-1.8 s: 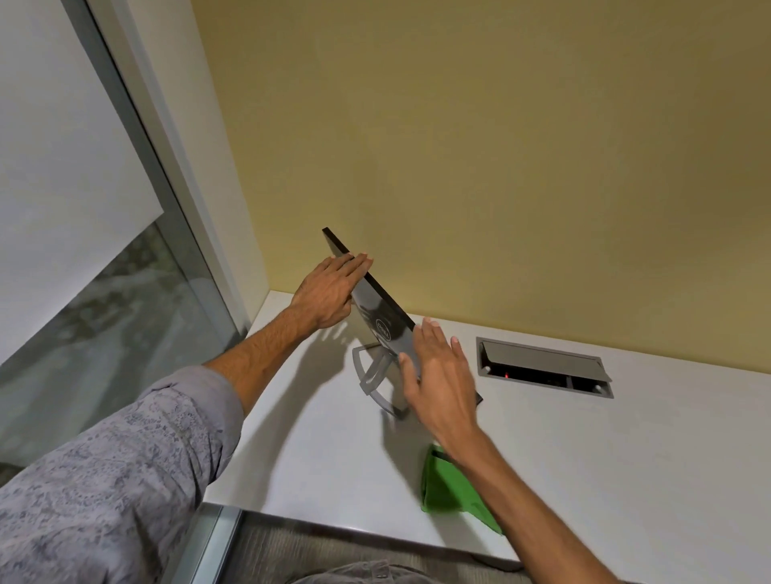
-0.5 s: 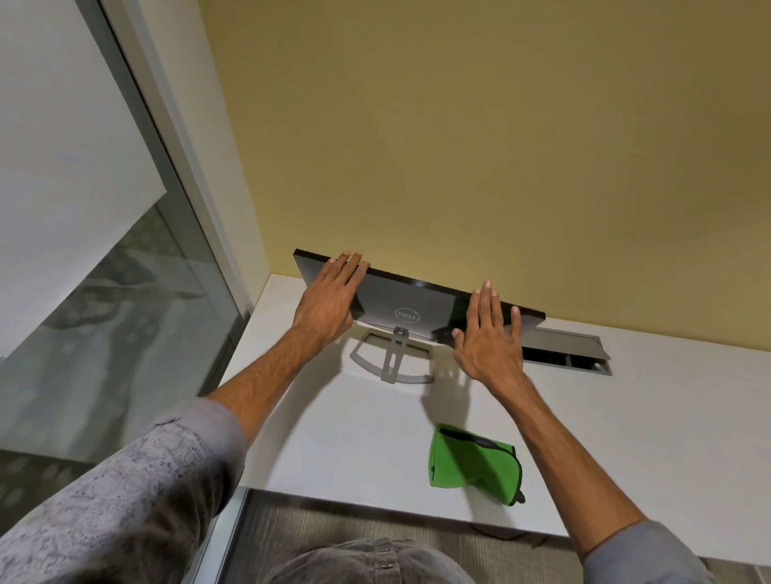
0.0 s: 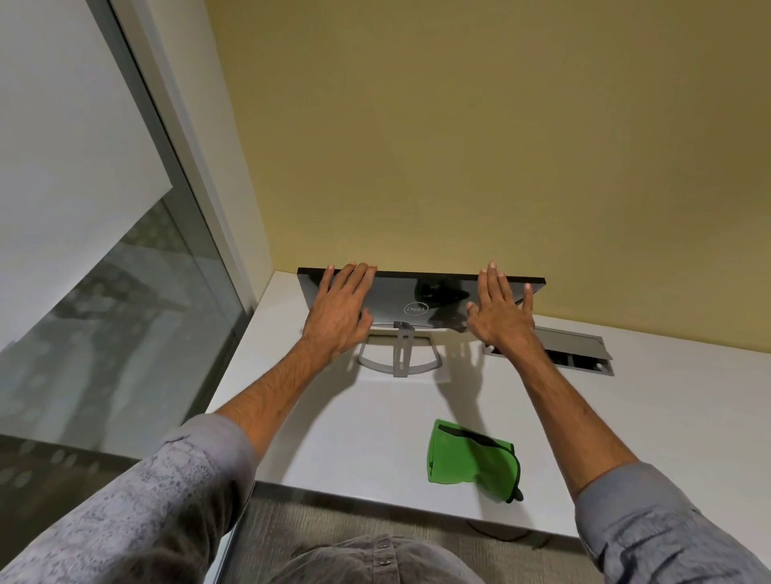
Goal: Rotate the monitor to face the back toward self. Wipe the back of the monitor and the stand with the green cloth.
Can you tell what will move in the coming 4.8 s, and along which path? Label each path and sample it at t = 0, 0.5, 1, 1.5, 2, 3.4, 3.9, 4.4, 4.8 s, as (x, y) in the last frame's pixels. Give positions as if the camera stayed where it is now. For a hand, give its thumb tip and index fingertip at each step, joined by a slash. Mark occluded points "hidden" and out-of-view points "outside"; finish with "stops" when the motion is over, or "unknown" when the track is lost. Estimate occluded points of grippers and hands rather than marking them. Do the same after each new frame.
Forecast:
green cloth: (473, 459) (473, 459) (473, 459) (473, 459) (469, 450) (374, 302) (390, 299) (519, 265) (437, 279)
left hand: (362, 311)/(367, 267) (375, 322)/(374, 276) (379, 325)/(378, 279) (383, 327)/(379, 280) (356, 336)/(348, 292) (326, 335)/(317, 293) (329, 335)/(318, 293) (339, 331)/(322, 292) (341, 320)/(331, 286)
right hand: (475, 301)/(491, 273) (479, 278)/(489, 260) (477, 283)/(488, 256) (492, 334)/(488, 299) (468, 490)/(450, 447) (399, 333)/(360, 294) (413, 316)/(376, 277) (534, 294)/(516, 251) (452, 310)/(438, 259)

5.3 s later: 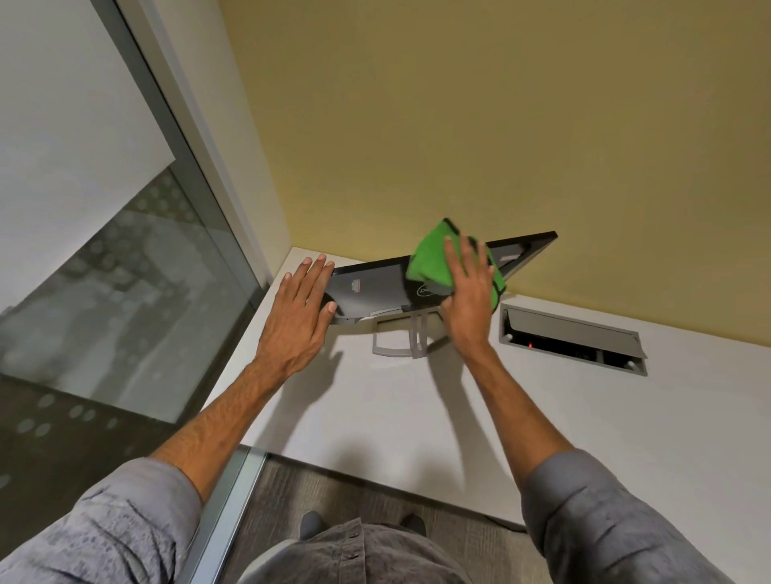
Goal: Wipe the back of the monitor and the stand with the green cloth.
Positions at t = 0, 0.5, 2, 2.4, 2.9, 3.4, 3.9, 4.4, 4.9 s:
green cloth: (449, 261) (492, 235) (399, 263) (345, 271) (348, 298) (349, 292) (451, 275) (421, 283) (529, 246)
left hand: (328, 301)/(325, 264) (330, 303)/(324, 263) (297, 306)/(300, 268) (294, 301)/(295, 265) (292, 302)/(296, 268) (297, 305)/(297, 268) (316, 312)/(303, 270) (368, 304)/(359, 260) (375, 311)/(360, 261)
right hand: (474, 296)/(467, 237) (483, 283)/(523, 226) (422, 312)/(408, 247) (386, 295)/(325, 276) (367, 319)/(321, 314) (369, 298)/(317, 304) (470, 294)/(419, 264) (428, 302)/(378, 278) (506, 289)/(531, 234)

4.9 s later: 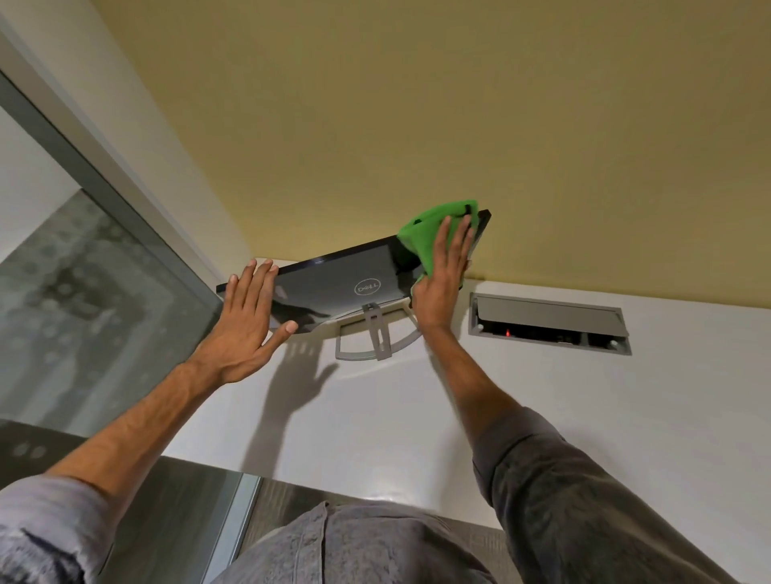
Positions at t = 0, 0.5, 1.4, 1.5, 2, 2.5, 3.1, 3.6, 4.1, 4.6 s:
green cloth: (436, 235) (355, 267) (434, 252) (411, 264) (410, 267) (393, 274) (417, 264) (431, 273) (345, 289) (423, 256)
left hand: (292, 321)/(272, 269) (295, 324)/(271, 272) (298, 329)/(272, 272) (299, 328)/(273, 272) (296, 330)/(273, 273) (297, 326)/(272, 272) (316, 289)/(313, 251) (324, 296)/(316, 253) (325, 294)/(317, 255) (323, 289)/(320, 254)
right hand: (442, 281)/(455, 219) (382, 305)/(341, 249) (414, 278)/(464, 246) (386, 295)/(434, 259) (393, 295)/(443, 258) (366, 309)/(413, 270) (400, 289)/(450, 261) (416, 297)/(455, 271) (324, 302)/(364, 291) (390, 292)/(446, 256)

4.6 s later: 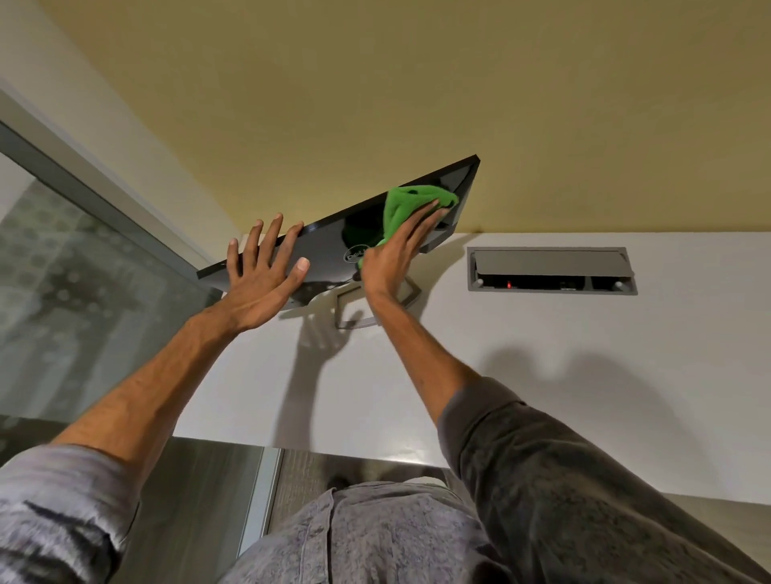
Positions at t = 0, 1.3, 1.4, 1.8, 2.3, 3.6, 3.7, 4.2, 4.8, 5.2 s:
green cloth: (410, 213) (269, 283) (244, 296) (272, 276) (247, 299) (257, 316) (250, 318) (297, 300) (292, 306) (267, 310)
left hand: (305, 261)/(298, 223) (197, 296)/(211, 261) (195, 296)/(212, 262) (187, 296)/(210, 263) (195, 299)/(208, 263) (212, 301)/(214, 262) stops
right hand: (379, 256)/(434, 211) (253, 322)/(283, 281) (216, 338)/(250, 297) (261, 312)/(296, 273) (211, 329)/(259, 298) (239, 327)/(263, 295) (232, 320)/(261, 293) (291, 321)/(324, 290) (288, 314)/(306, 298) (247, 306)/(245, 299)

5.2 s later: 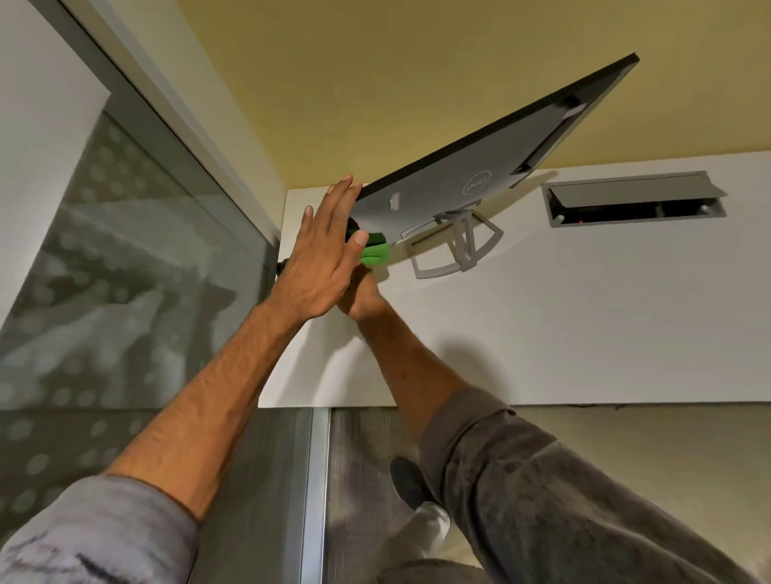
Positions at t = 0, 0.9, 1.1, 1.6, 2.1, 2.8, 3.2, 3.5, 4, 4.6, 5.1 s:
green cloth: (372, 253) (478, 192) (468, 169) (509, 169) (520, 164) (525, 168) (541, 166) (524, 182) (542, 171) (544, 170) (542, 148)
left hand: (360, 229)/(354, 186) (376, 217)/(350, 180) (403, 197)/(377, 162) (456, 164)/(444, 125) (457, 167)/(444, 128) (493, 165)/(459, 122) (527, 160)/(499, 109) (532, 162)/(499, 108) (535, 166)/(506, 108) (530, 168)/(502, 109) (528, 155)/(505, 107)
right hand: (354, 249)/(343, 244) (491, 238)/(485, 168) (498, 217)/(458, 157) (505, 195)/(520, 155) (501, 208)/(547, 154) (495, 216)/(556, 165) (522, 202)/(568, 157) (504, 216)/(547, 176) (527, 196)/(562, 162) (532, 189)/(564, 159) (513, 180)/(565, 146)

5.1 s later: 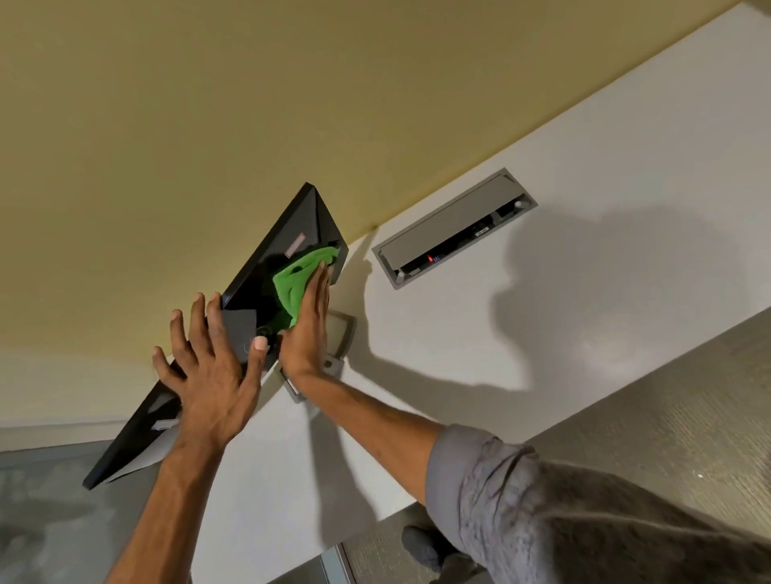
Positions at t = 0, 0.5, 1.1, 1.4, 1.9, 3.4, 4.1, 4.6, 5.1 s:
green cloth: (298, 281) (307, 235) (298, 208) (315, 219) (211, 371) (152, 450) (291, 244) (279, 226) (244, 303)
left hand: (251, 338)/(212, 300) (229, 332)/(209, 295) (231, 337)/(211, 296) (196, 397)/(158, 354) (160, 457)/(106, 418) (137, 516)/(65, 470) (140, 509)/(56, 478) (192, 445)/(113, 413) (198, 399)/(150, 360)
right hand: (290, 320)/(317, 270) (307, 295)/(335, 224) (310, 260)/(301, 177) (318, 258)/(279, 189) (217, 406)/(149, 360) (174, 467)/(70, 458) (317, 275)/(248, 217) (305, 279)/(267, 201) (278, 346)/(235, 289)

